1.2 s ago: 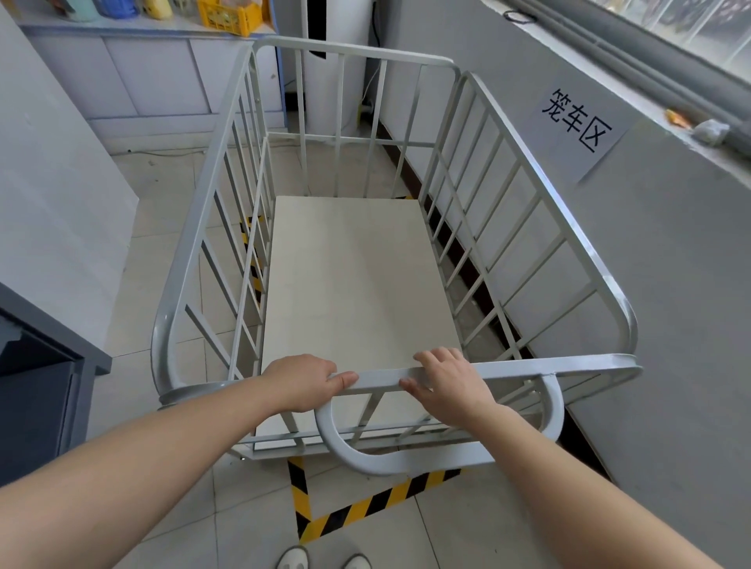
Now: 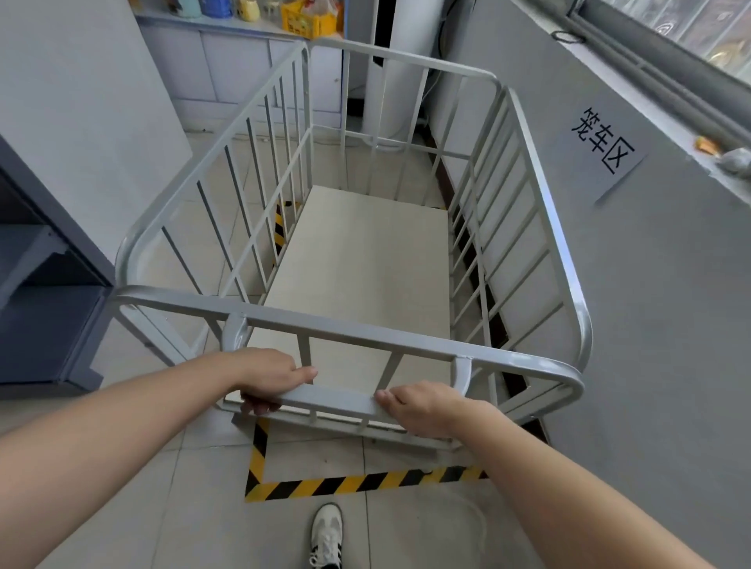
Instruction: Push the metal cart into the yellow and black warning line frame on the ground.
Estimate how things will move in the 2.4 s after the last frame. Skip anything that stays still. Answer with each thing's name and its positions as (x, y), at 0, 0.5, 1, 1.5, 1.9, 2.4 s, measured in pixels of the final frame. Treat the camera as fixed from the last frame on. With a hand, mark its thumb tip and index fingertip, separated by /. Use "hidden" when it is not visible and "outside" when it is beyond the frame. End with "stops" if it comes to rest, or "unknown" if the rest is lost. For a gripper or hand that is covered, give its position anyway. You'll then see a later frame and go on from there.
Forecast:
white metal cage cart: (364, 270) (368, 259) (396, 256) (454, 261) (480, 261) (488, 257)
left hand: (318, 369)/(280, 404) (306, 380)/(280, 406) (337, 395)/(320, 419) (438, 391)/(425, 422) (477, 391)/(467, 421) (476, 397)/(467, 427)
right hand: (373, 388)/(388, 408) (371, 395)/(397, 424) (415, 408)/(431, 428) (515, 397)/(513, 405) (552, 388)/(542, 395) (548, 394)/(547, 407)

